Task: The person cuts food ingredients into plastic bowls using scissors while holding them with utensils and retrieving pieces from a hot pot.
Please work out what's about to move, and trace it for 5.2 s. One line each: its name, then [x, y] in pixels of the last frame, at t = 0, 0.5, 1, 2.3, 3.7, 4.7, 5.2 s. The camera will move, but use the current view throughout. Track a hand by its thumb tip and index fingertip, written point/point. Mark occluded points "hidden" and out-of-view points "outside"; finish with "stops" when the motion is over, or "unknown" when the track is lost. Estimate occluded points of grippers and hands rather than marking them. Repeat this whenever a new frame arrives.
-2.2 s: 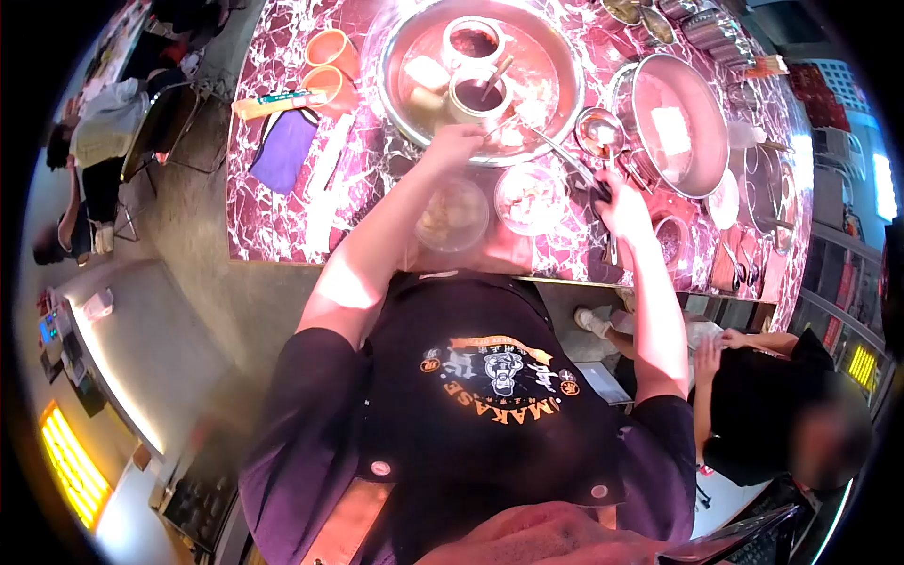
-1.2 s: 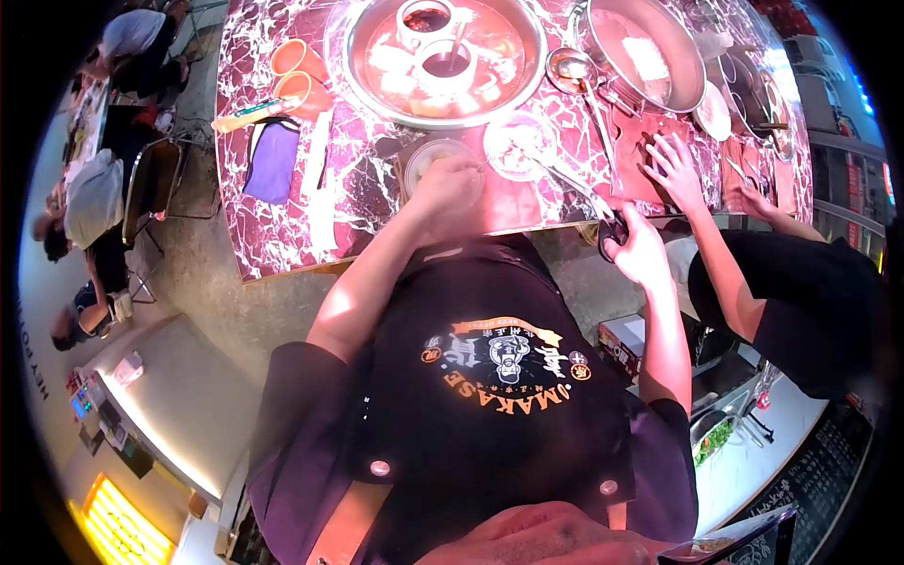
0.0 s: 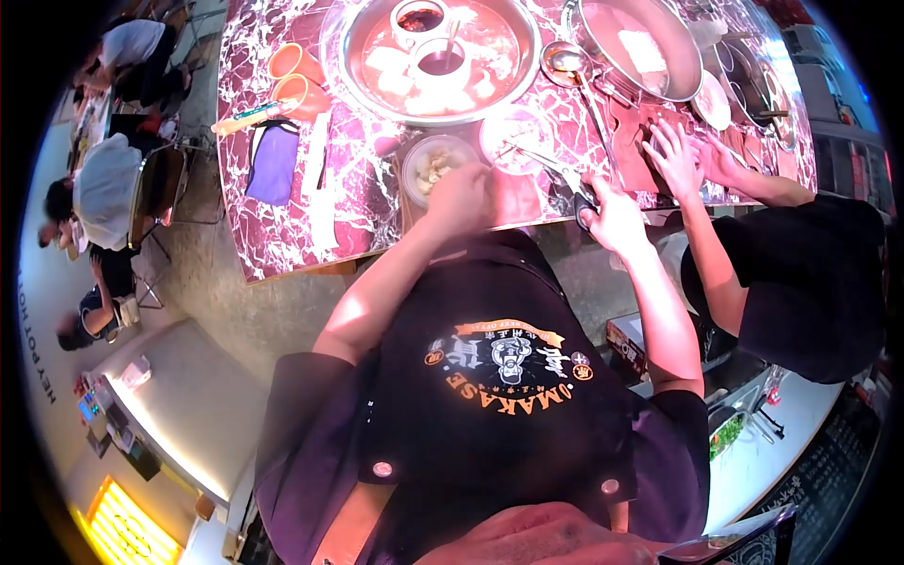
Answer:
black-handled kitchen scissors: [571, 179] [579, 182] [582, 194] [586, 135] [592, 137] [584, 77] [589, 94]
thin metal fork: [500, 158] [495, 152] [491, 145] hidden hidden hidden [468, 12]
left hand: [483, 177]/[486, 172] [483, 177]/[482, 171] [470, 165]/[472, 156] [460, 45]/[455, 46] [465, 9]/[461, 12] [456, 6]/[458, 4] [453, 17]/[458, 17]
right hand: [585, 213]/[589, 182] [592, 222]/[603, 184] [590, 219]/[589, 198] [611, 172]/[605, 143] [612, 170]/[606, 144] [596, 101]/[598, 78] [600, 124]/[601, 99]

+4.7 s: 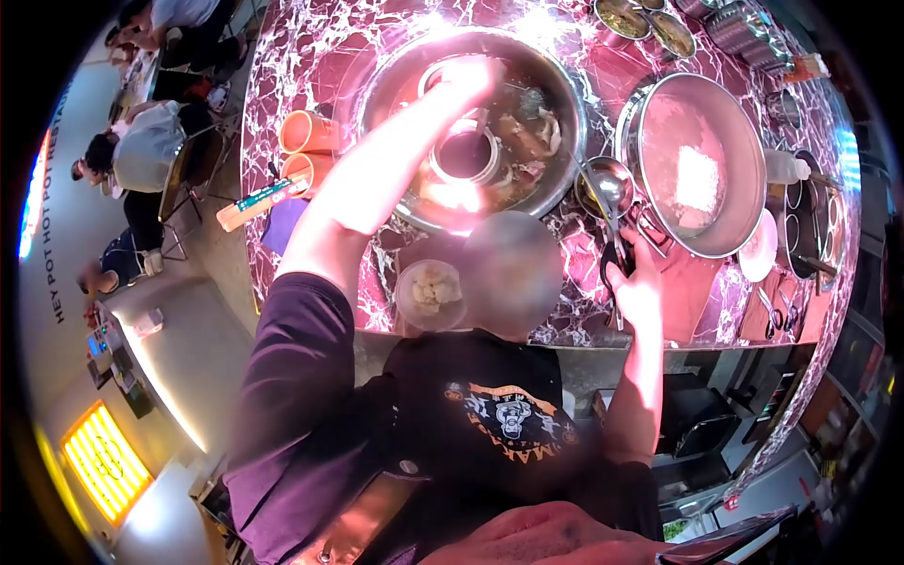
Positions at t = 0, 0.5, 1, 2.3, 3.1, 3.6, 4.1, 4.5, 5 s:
black-handled kitchen scissors: [610, 229] [610, 245] [611, 201] [589, 228] [490, 338] [482, 350] [468, 339] [483, 353] [484, 341]
thin metal fork: hidden [512, 87] [521, 97] [487, 164] [406, 309] [398, 318] [395, 321] [389, 316] [386, 298]
piece of cooked meat: hidden hidden [558, 109] [533, 143] [422, 287] [414, 297] [418, 307] [422, 311] hidden
left hand: [494, 87]/[499, 81] [494, 91]/[501, 89] [491, 100]/[498, 103] [461, 185]/[469, 176] [392, 326]/[402, 322] [385, 337]/[394, 327] [378, 336]/[381, 325] [373, 331]/[379, 320] [369, 322]/[375, 311]
right hand: [609, 266]/[625, 233] [607, 286]/[621, 255] [616, 239]/[632, 209] [598, 282]/[616, 237] [515, 375]/[507, 340] [506, 383]/[496, 350] [499, 370]/[483, 335] [515, 394]/[505, 353] [518, 365]/[505, 339]

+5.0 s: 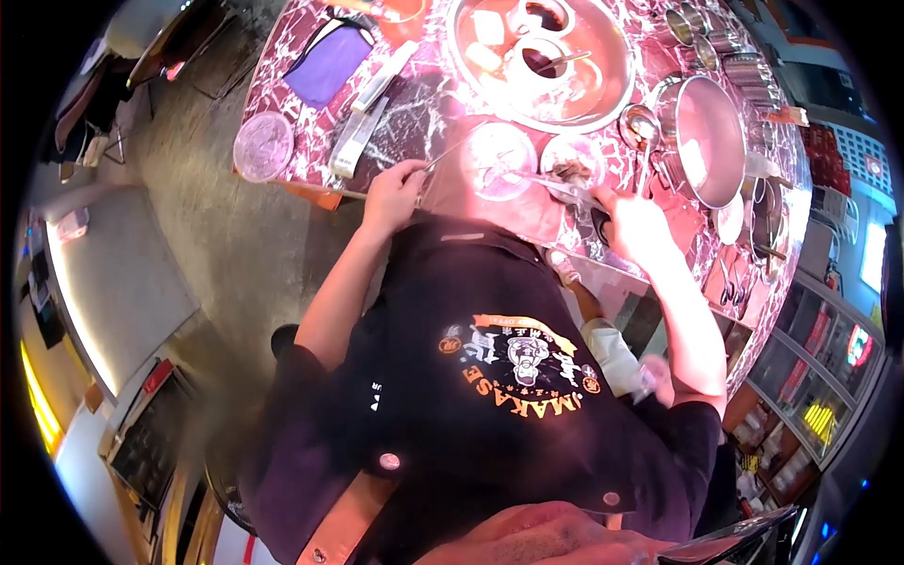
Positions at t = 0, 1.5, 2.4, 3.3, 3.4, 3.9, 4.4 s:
black-handled kitchen scissors: [579, 195] [618, 103] [623, 103] [619, 87] [620, 88] [625, 101] [628, 85]
thin metal fork: [449, 151] [530, 101] [516, 99] [504, 102] [507, 101] stops
left hand: [419, 173]/[424, 166] [502, 106]/[502, 104] [488, 108]/[489, 107] [474, 110]/[475, 109] stops
right hand: [613, 219]/[600, 195] [638, 120]/[634, 109] [638, 122]/[636, 112] [633, 108]/[631, 94] [634, 112]/[634, 98] [635, 128]/[637, 115] [643, 108]/[648, 99]

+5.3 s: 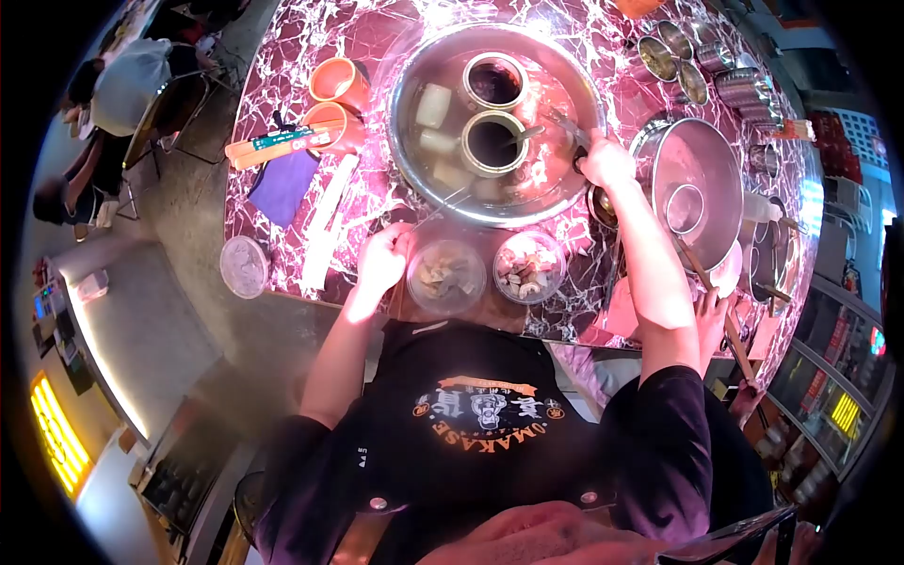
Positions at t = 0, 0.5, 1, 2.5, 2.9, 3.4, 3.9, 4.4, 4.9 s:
black-handled kitchen scissors: [576, 134] [561, 129] [581, 138] [552, 231] [556, 242] [571, 229] [557, 237] [572, 242] [568, 239]
thin metal fork: [441, 210] [428, 206] [456, 178] [494, 198] [500, 204] [505, 217] [497, 225] stops
piece of cooked meat: hidden hidden [547, 84] [524, 185] [525, 192] [531, 195] [524, 200] stops
left hand: [407, 234]/[413, 231] [398, 234]/[403, 230] [416, 200]/[419, 193] [479, 209]/[484, 206] [484, 220]/[483, 215] [481, 230]/[480, 229] stops
right hand: [584, 160]/[596, 140] [559, 133]/[564, 131] [585, 164]/[593, 148] [559, 264]/[569, 231] [562, 278]/[575, 243] [579, 281]/[607, 253] [563, 275]/[586, 251] [598, 278]/[602, 264] [584, 272]/[601, 250]

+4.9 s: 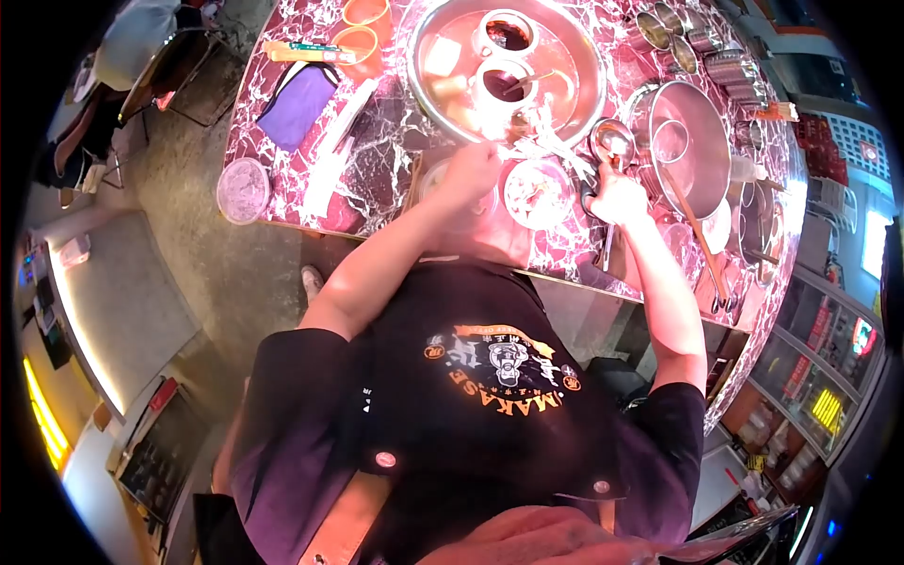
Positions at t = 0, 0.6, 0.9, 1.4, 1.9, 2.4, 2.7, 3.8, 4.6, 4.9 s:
black-handled kitchen scissors: [576, 167] [609, 172] [559, 194] [523, 235] [529, 236] [511, 232] [515, 232] [538, 236] [525, 237] [513, 227]
thin metal fork: [510, 148] [496, 143] [454, 173] [432, 217] [429, 217] [425, 215] [427, 213] [424, 209] [434, 211] [436, 212]
piece of cooked meat: [534, 130] [508, 130] [479, 150] [448, 200] [449, 201] [444, 202] [446, 199] [449, 194] stops
left hand: [496, 157]/[496, 159] [474, 152]/[481, 155] [432, 191]/[437, 182] [417, 238]/[419, 238] [409, 242]/[414, 238] [409, 246]/[413, 242] [409, 243]/[410, 239] [401, 223]/[408, 222] [412, 221]/[421, 218] [416, 227]/[426, 223]
right hand: [592, 196]/[607, 178] [620, 215]/[639, 207] [577, 239]/[593, 215] [542, 266]/[553, 252] [549, 266]/[558, 251] [525, 270]/[546, 247] [535, 261]/[546, 248] [556, 277]/[576, 250] [545, 268]/[560, 248] [529, 262]/[551, 232]

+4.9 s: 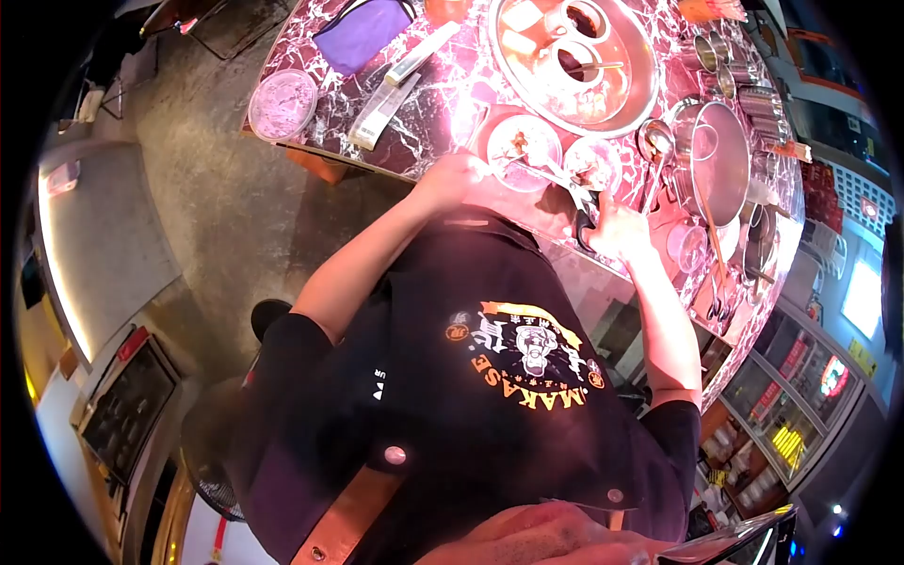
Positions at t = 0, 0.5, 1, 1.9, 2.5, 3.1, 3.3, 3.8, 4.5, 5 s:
black-handled kitchen scissors: [575, 194] [581, 201] [589, 202] [585, 204] [582, 195] [584, 193] [588, 203] [596, 199] [638, 202] [649, 130]
thin metal fork: [501, 164] [505, 163] [505, 165] [505, 168] [502, 165] [504, 162] [499, 160] [501, 158] [496, 127] [503, 92]
left hand: [478, 174]/[487, 173] [483, 171]/[488, 171] [485, 173]/[491, 170] [480, 179]/[497, 165] [486, 182]/[493, 177] [483, 175]/[486, 170] [480, 168]/[483, 162] [477, 164]/[479, 160] [464, 120]/[468, 117] [474, 102]/[475, 98]
right hand: [588, 229]/[608, 206] [599, 232]/[608, 219] [606, 238]/[621, 219] [603, 234]/[609, 223] [603, 224]/[609, 217] [602, 227]/[614, 211] [611, 233]/[618, 223] [622, 232]/[626, 214] [652, 238]/[660, 219] [661, 154]/[670, 135]

